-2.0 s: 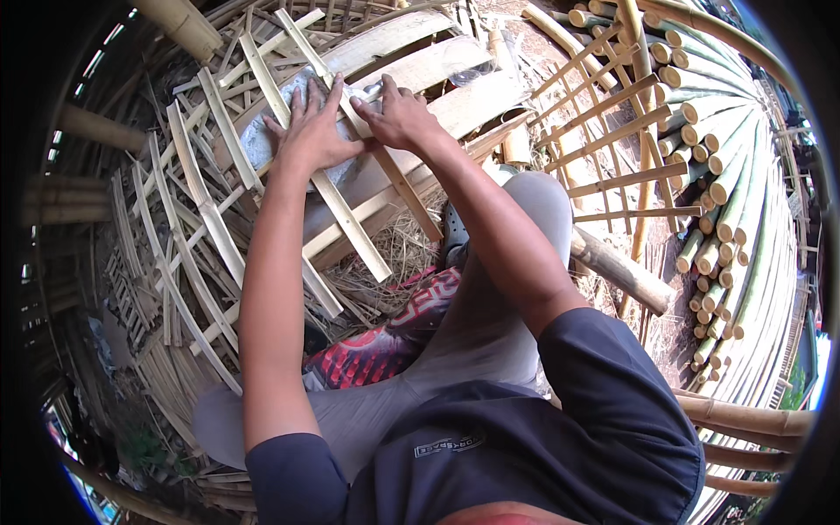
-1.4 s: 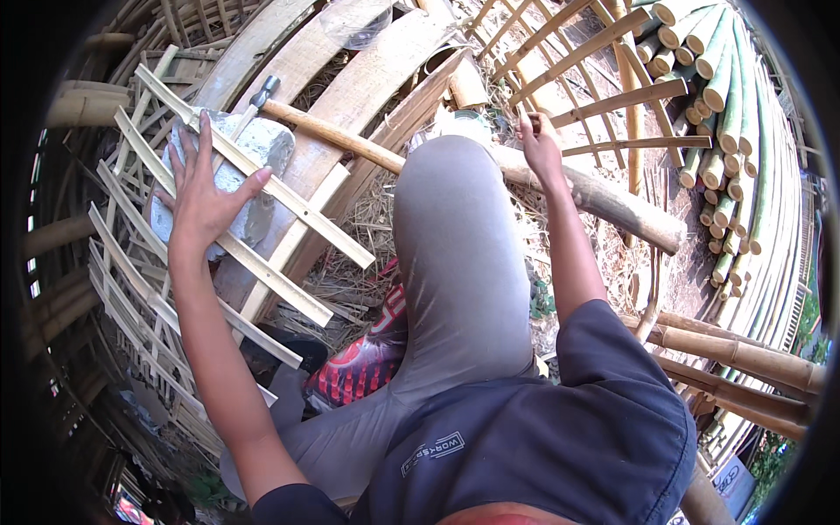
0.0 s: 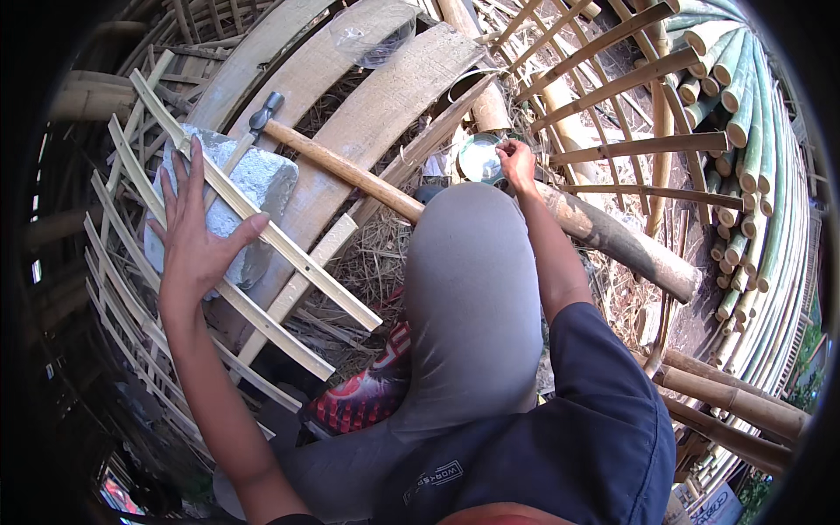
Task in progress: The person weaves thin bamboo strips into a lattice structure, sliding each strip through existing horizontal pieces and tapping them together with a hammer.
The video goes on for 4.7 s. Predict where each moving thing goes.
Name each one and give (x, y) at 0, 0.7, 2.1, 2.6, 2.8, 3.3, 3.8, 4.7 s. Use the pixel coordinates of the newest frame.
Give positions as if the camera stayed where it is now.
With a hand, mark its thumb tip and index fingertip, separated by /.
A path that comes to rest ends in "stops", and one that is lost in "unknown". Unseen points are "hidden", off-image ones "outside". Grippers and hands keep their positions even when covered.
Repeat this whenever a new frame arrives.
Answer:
small metal nail: (500, 147) (550, 120) (222, 142) (221, 146) (217, 148) (218, 155) (226, 162) (218, 154)
left hand: (264, 223)/(198, 141) (283, 205)/(204, 128) (290, 199)/(210, 121) (292, 198)/(210, 119) (290, 197)/(211, 119) (287, 200)/(211, 119) (240, 180)/(177, 126) (216, 163)/(215, 140)
right hand: (498, 150)/(500, 148) (557, 112)/(557, 108) (233, 144)/(230, 139) (228, 145)/(226, 139) (223, 151)/(223, 144) (223, 156)/(225, 152) (226, 161)/(223, 160) (224, 165)/(223, 162)

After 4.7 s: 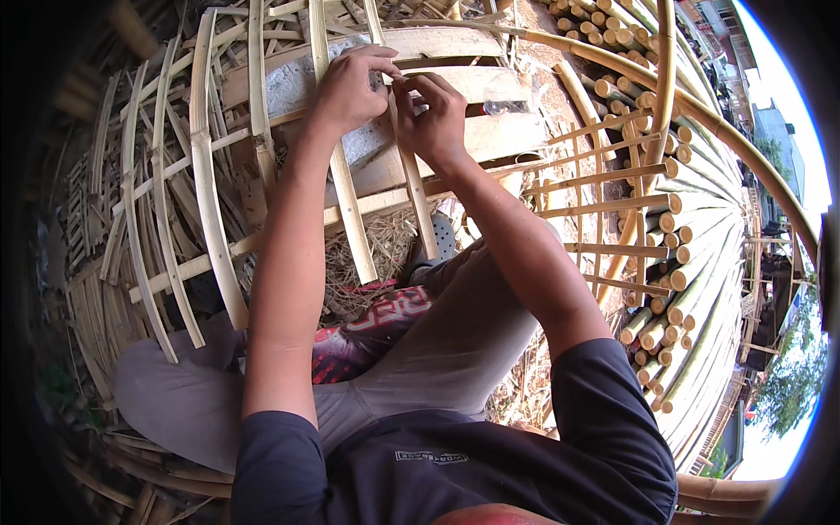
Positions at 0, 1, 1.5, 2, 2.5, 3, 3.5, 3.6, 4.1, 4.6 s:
left hand: (380, 83)/(394, 71) (397, 81)/(384, 74) (396, 81)/(386, 73) (391, 79)/(397, 60) (387, 83)/(392, 72) (388, 79)/(390, 72) (393, 84)/(392, 76) stops
right hand: (399, 89)/(399, 88) (403, 103)/(403, 68) (402, 103)/(399, 78) (401, 101)/(400, 82) (398, 100)/(400, 79) (400, 102)/(403, 75) (400, 103)/(410, 71) (398, 102)/(409, 71) (402, 93)/(418, 58) (448, 146)/(459, 138)

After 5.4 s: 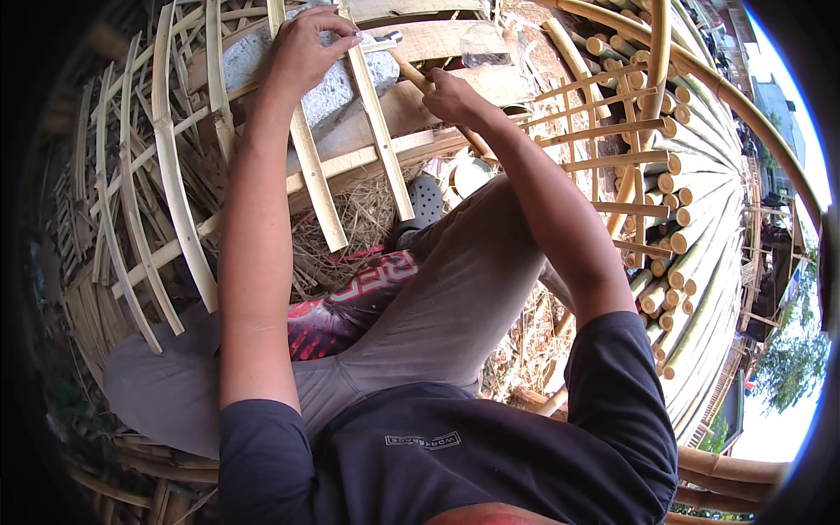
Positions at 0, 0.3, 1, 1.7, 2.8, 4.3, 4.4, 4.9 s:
hammer with wooden handle: (421, 83) (440, 53) (405, 39) (414, 35) (429, 31) (394, 36) stops
left hand: (354, 40)/(347, 36) (354, 40)/(347, 35) (357, 39)/(346, 36) (355, 38)/(346, 33) (355, 37)/(345, 34) (377, 86)/(348, 11) (378, 86)/(350, 10) unknown
right hand: (417, 87)/(427, 85) (434, 61)/(447, 64) (439, 58)/(461, 71) (443, 58)/(464, 71) (400, 44)/(435, 34) (354, 70)/(402, 68) stops

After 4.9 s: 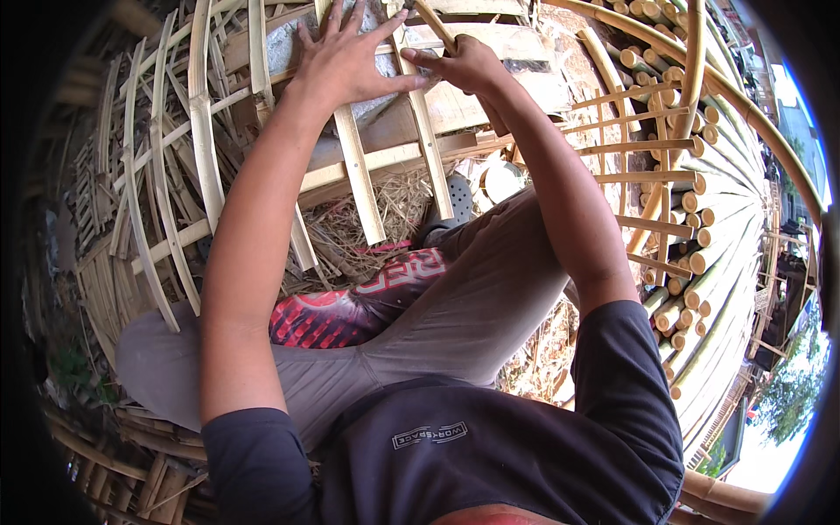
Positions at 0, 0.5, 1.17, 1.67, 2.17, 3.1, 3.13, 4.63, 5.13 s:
hammer with wooden handle: (445, 38) (488, 13) (508, 3) (464, 39) (485, 22) (480, 30) (492, 20) (488, 30) (454, 56)
right hand: (402, 61)/(448, 68) (497, 27)/(505, 33) (499, 30)/(507, 33) (490, 53)/(501, 53) (493, 52)/(507, 51) (498, 61)/(513, 65) (497, 55)/(513, 60) (497, 59)/(514, 71) (479, 66)/(492, 75)

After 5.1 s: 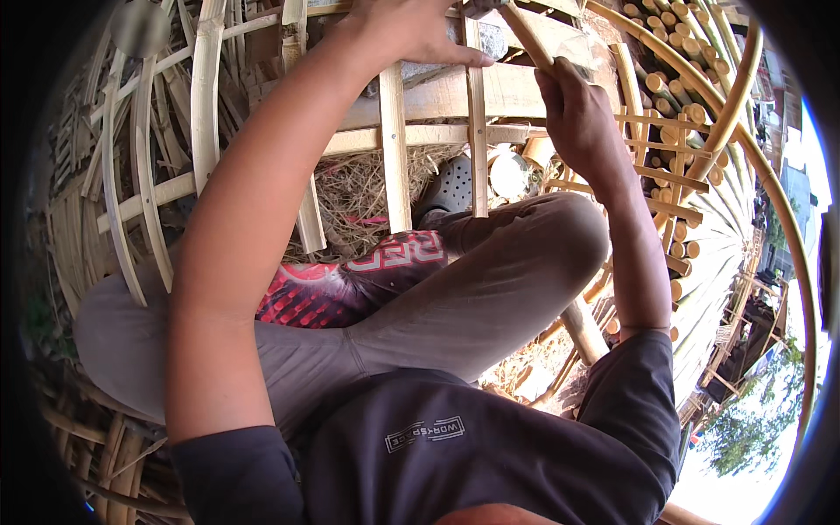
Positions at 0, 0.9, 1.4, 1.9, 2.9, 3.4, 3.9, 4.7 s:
hammer with wooden handle: (529, 41) (543, 38) (624, 42) (615, 55) (626, 13) (576, 40) (583, 55) (591, 57)
right hand: (556, 61)/(563, 73) (558, 63)/(567, 76) (614, 56)/(589, 71) (611, 58)/(594, 71) (621, 26)/(606, 40) (620, 28)/(579, 32) (638, 46)/(595, 53) (644, 50)/(603, 59)

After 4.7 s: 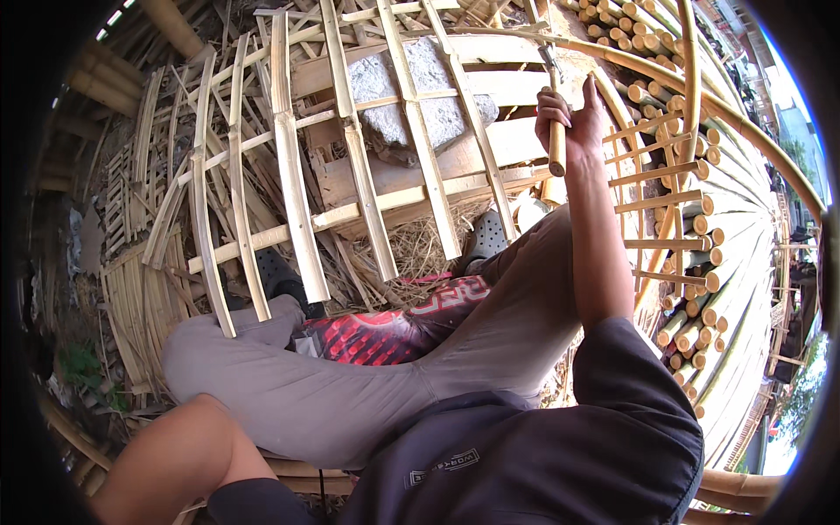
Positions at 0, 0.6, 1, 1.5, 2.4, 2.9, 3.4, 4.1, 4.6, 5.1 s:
hammer with wooden handle: (556, 98) (556, 103) (562, 94) (564, 95) (553, 99) (548, 107) (539, 109) (548, 107) (542, 109) (542, 109)
left hand: (228, 244)/(223, 217) (230, 234)/(227, 205) (244, 276)/(237, 249) (258, 270)/(252, 243) (242, 261)/(239, 232) (184, 255)/(188, 219) unknown
right hand: (591, 76)/(564, 96) (588, 78)/(565, 99) (598, 76)/(567, 92) (596, 63)/(563, 80) (585, 71)/(554, 91) (574, 69)/(548, 94) (566, 75)/(545, 98) (575, 73)/(550, 93) (566, 75)/(540, 96) (566, 75)/(543, 97)

